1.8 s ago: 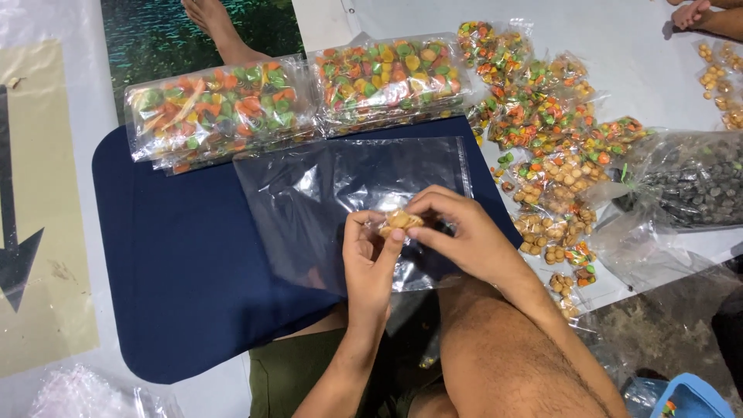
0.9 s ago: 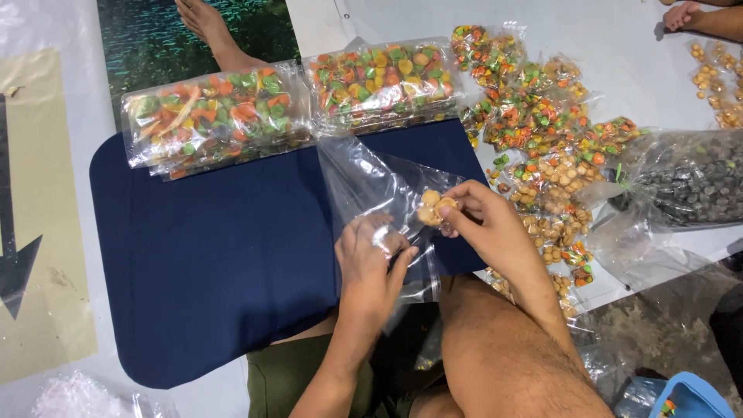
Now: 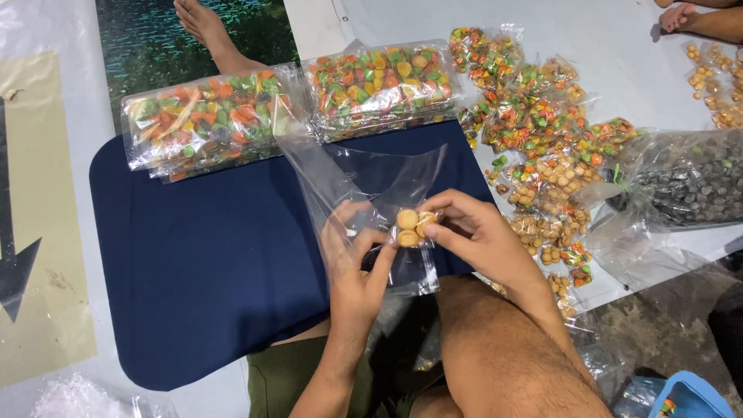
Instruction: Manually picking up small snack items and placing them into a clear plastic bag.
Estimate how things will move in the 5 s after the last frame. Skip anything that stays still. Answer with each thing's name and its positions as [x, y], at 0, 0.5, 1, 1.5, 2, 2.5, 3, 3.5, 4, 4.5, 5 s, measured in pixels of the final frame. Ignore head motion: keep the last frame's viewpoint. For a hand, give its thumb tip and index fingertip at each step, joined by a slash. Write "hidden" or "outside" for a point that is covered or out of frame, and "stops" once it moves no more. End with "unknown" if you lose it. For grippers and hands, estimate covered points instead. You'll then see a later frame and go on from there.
large clear plastic bag: [371, 209] [357, 200] [383, 195] [348, 202] [276, 188] [318, 174] [352, 179] [369, 185] [361, 196] [353, 202] [370, 202]
small packet of round biscuits: [413, 228] [416, 239] [377, 251] [303, 240] [311, 214] [327, 197] [309, 203] [307, 216] [284, 223] [275, 230] [275, 237]
left hand: [396, 239]/[389, 248] [375, 237]/[374, 248] [423, 277]/[418, 267] [418, 311]/[411, 303] [292, 248]/[215, 249] [329, 250]/[303, 199] [325, 241]/[306, 195] [339, 234]/[322, 200] [288, 227]/[270, 201] [257, 244]/[238, 206] [301, 229]/[298, 202]
right hand: [425, 232]/[415, 214] [427, 240]/[420, 231] [394, 250]/[390, 243] [339, 241]/[320, 218] [331, 215]/[320, 200] [348, 209]/[342, 186] [334, 217]/[337, 202] [323, 223]/[327, 208] [313, 230]/[316, 224] [312, 228]/[304, 225] [307, 233]/[296, 228]

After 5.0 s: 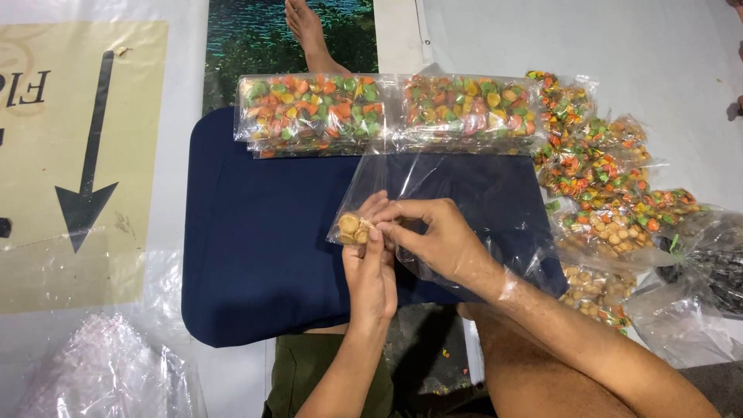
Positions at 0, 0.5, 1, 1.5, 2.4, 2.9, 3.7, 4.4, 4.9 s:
large clear plastic bag: [447, 215] [459, 224] [395, 213] [388, 209] [414, 216] [428, 217] stops
small packet of round biscuits: [353, 229] [357, 226] [265, 233] [263, 246] [327, 270] [342, 268] stops
small packet of round biscuits: hidden hidden hidden hidden hidden hidden hidden [619, 236] [592, 228]
left hand: [376, 226]/[372, 201] [388, 225]/[353, 203] [286, 215]/[255, 222] [290, 232]/[218, 223] [352, 293]/[348, 255] [381, 299]/[359, 247] [424, 339]/[435, 314] [440, 336]/[448, 313] [565, 272]/[557, 236]
right hand: [382, 232]/[372, 225] [412, 239]/[383, 223] [518, 163]/[451, 178] [469, 219]/[465, 147] [512, 205]/[499, 196] [622, 246]/[621, 239] [544, 263]/[550, 254] [621, 248]/[617, 222] [611, 241]/[586, 205]

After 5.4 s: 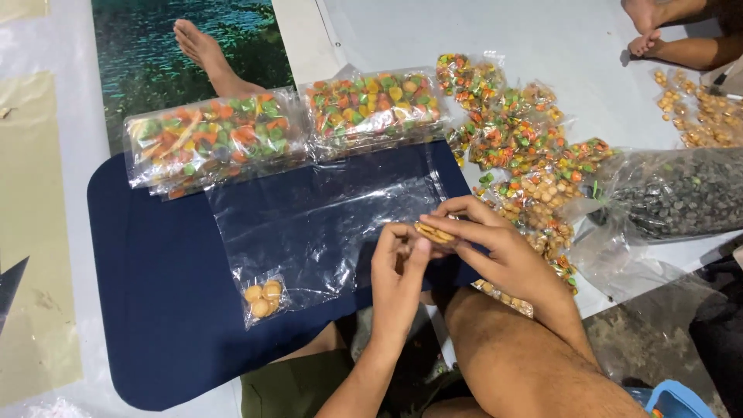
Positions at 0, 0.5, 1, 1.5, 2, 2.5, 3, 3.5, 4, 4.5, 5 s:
large clear plastic bag: [329, 230] [329, 230] [329, 230] [329, 230] [329, 230] [329, 230] [329, 230] [328, 233] [337, 233] [334, 236] [341, 244]
small packet of round biscuits: [434, 233] [423, 223] [428, 235] [429, 235] [428, 246] [437, 252] [442, 231] [471, 210] [465, 210] [456, 228] [385, 242]
left hand: [422, 233]/[422, 239] [421, 236]/[405, 211] [443, 242]/[427, 228] [450, 240]/[427, 224] [431, 239]/[426, 226] [434, 236]/[434, 232] [440, 217]/[424, 209] [438, 230]/[420, 226] [437, 233]/[425, 241] [438, 242]/[432, 251] [442, 264]/[436, 271]
right hand: [455, 243]/[423, 218] [455, 228]/[440, 196] [444, 238]/[429, 227] [450, 234]/[440, 226] [445, 242]/[440, 240] [446, 242]/[452, 250] [458, 221]/[457, 212] [488, 201]/[484, 194] [482, 202]/[477, 193] [467, 216]/[460, 212] [424, 242]/[405, 230]

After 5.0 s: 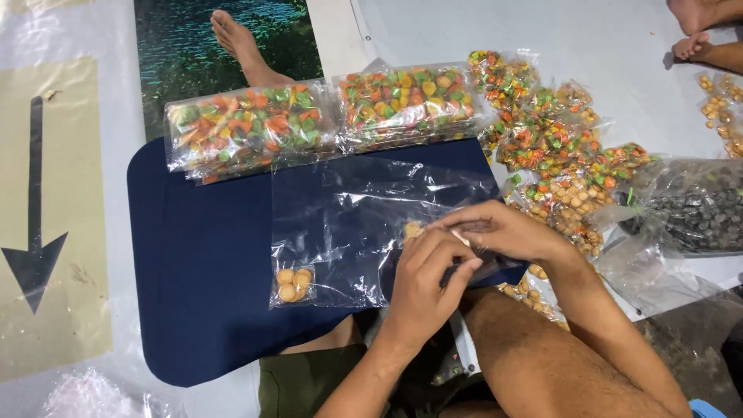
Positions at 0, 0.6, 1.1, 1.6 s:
large clear plastic bag: [381, 232] [387, 247] [378, 250] [368, 252]
small packet of round biscuits: [416, 235] [383, 254] [326, 249] [295, 250]
left hand: [480, 258]/[472, 265] [500, 292]/[494, 286] [495, 321]/[488, 317] [483, 326]/[476, 325]
right hand: [455, 237]/[437, 224] [421, 255]/[395, 241] [373, 254]/[341, 238] [331, 246]/[307, 238]

